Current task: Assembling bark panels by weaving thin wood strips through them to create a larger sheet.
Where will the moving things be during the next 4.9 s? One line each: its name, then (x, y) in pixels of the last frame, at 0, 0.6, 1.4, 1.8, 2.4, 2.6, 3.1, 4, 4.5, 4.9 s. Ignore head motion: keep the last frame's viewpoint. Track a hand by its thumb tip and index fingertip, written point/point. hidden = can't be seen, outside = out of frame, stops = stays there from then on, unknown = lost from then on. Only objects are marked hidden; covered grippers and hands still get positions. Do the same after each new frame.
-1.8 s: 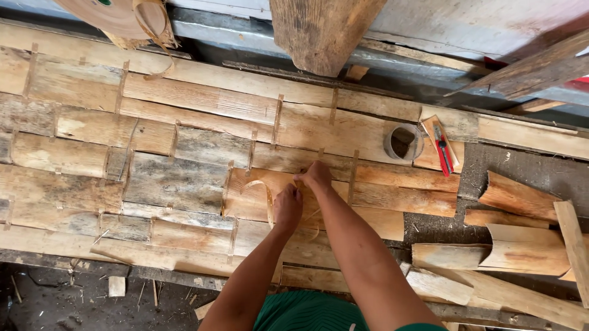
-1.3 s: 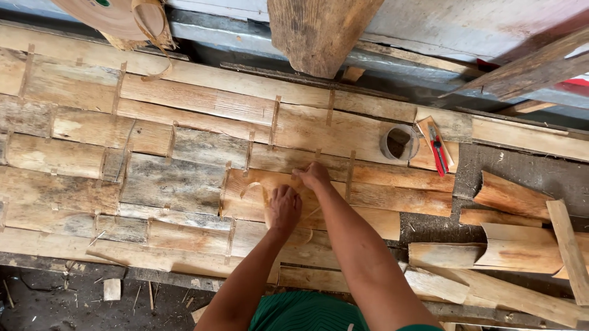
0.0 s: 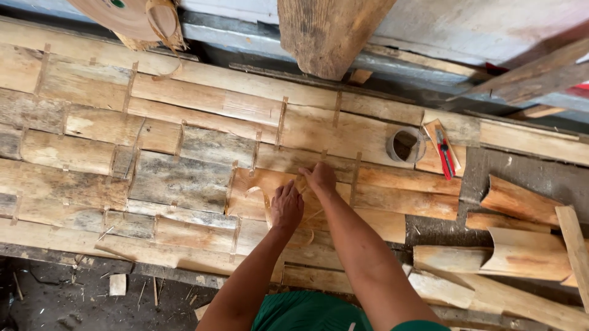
long thin tan tape strip: (266, 200) (314, 235) (298, 238) (297, 232) (403, 164) (411, 152) (410, 148) (392, 174) (321, 209) (309, 229)
left hand: (300, 199)/(296, 193) (308, 199)/(308, 195) (337, 214)/(328, 200) (365, 205)/(363, 206) (400, 169)/(391, 177) (406, 158)/(398, 165) (406, 155)/(398, 166) (394, 182)/(386, 191) (383, 195)/(380, 196) (373, 210)/(368, 210)
right hand: (298, 173)/(315, 179) (318, 194)/(315, 193) (344, 211)/(345, 210) (376, 203)/(371, 203) (419, 153)/(420, 155) (425, 143)/(429, 141) (403, 149)/(431, 148) (411, 146)/(425, 155) (406, 177)/(396, 177) (401, 182)/(398, 182)

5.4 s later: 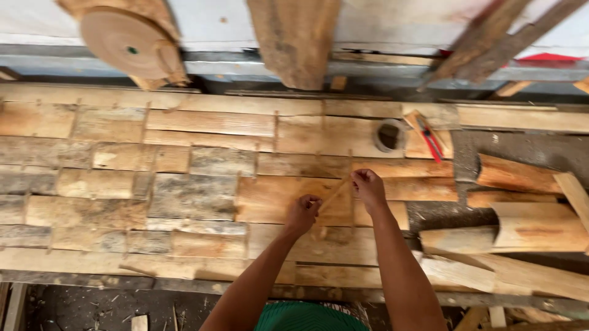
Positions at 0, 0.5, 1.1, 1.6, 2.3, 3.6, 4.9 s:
long thin tan tape strip: (329, 200) (249, 172) (205, 157) (215, 193) (214, 192) (214, 189) (222, 204)
left hand: (321, 200)/(320, 202) (237, 188)/(238, 192) (196, 167)/(200, 170) (202, 149)/(207, 153) (203, 150)/(207, 154) (202, 148)/(205, 152) (213, 151)/(213, 154)
right hand: (352, 172)/(353, 174) (264, 150)/(266, 155) (214, 128)/(219, 130) (213, 115)/(218, 117) (211, 115)/(216, 117) (211, 119)/(223, 115) (214, 124)/(228, 114)

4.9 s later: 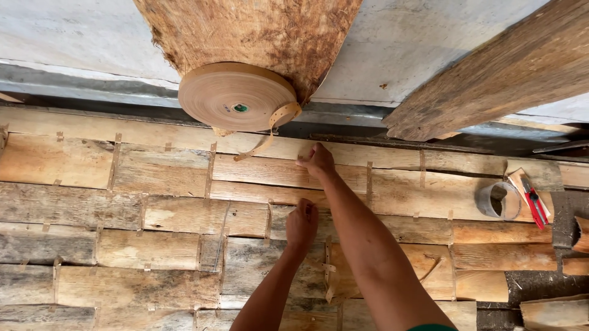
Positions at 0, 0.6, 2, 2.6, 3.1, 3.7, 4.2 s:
long thin tan tape strip: (322, 266) (314, 261) (304, 263) (306, 265) stops
left hand: (315, 207)/(312, 209) (286, 206)/(286, 211) (295, 210)/(297, 213) stops
right hand: (297, 166)/(312, 154) (296, 161)/(311, 157) (299, 180)/(307, 180) (295, 179)/(309, 182) (294, 181)/(309, 181) (295, 180)/(309, 181) (293, 185)/(310, 181)

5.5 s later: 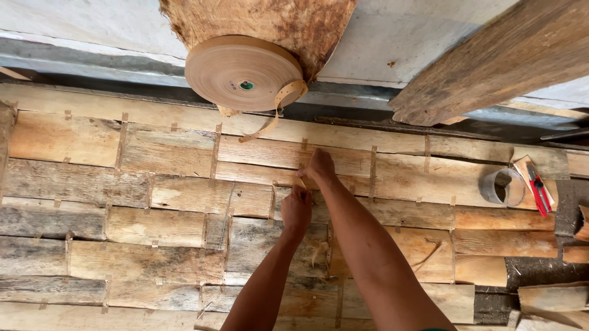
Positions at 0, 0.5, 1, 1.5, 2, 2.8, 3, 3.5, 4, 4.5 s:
long thin tan tape strip: (318, 250) (316, 250) (297, 182) (291, 187) (291, 190) (295, 195) (295, 193) (296, 194) (297, 198) (323, 265)
left hand: (309, 188)/(304, 194) (310, 201)/(306, 202) (294, 193)/(292, 191) (292, 193)/(288, 186) (292, 193)/(290, 189) (295, 200)/(290, 190) (295, 198)/(291, 188) (296, 199)/(293, 190) (299, 203)/(296, 196) (317, 247)/(318, 243)
right hand: (296, 175)/(317, 151) (296, 176)/(318, 152) (297, 176)/(314, 160) (298, 168)/(314, 164) (300, 162)/(314, 162) (298, 174)/(312, 162) (299, 167)/(313, 161) (307, 161)/(317, 164) (318, 203)/(320, 197) (326, 241)/(319, 240)

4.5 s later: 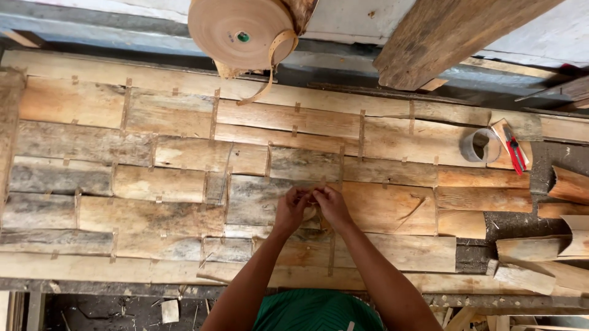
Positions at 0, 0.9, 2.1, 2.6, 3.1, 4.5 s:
long thin tan tape strip: (313, 211) (316, 243) (297, 243) stops
left hand: (307, 194)/(308, 192) (311, 220)/(309, 221) (291, 190)/(292, 198) (290, 191)/(292, 199) (290, 191)/(291, 197) (289, 193)/(285, 197)
right hand: (315, 190)/(310, 190) (323, 212)/(324, 209) (294, 176)/(302, 175) (292, 177)/(303, 177) (292, 178)/(302, 177) (289, 186)/(305, 175)

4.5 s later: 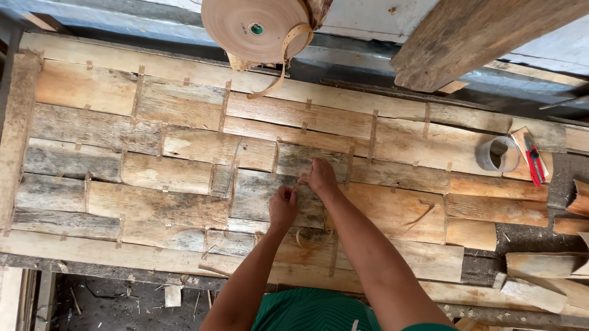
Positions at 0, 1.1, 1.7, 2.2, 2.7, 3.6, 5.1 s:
long thin tan tape strip: (300, 238) (323, 229) (392, 188) (348, 217) (366, 184) (328, 239) (327, 241)
left hand: (296, 189)/(291, 192) (330, 186)/(328, 185) (391, 190)/(386, 191) (386, 186)/(382, 187) (368, 184)/(364, 185) (291, 183)/(288, 185) (292, 181)/(290, 185)
right hand: (297, 181)/(313, 171) (336, 181)/(339, 181) (462, 176)/(472, 170) (469, 153)/(484, 152) (434, 167)/(448, 156) (304, 185)/(309, 161) (321, 188)/(309, 172)

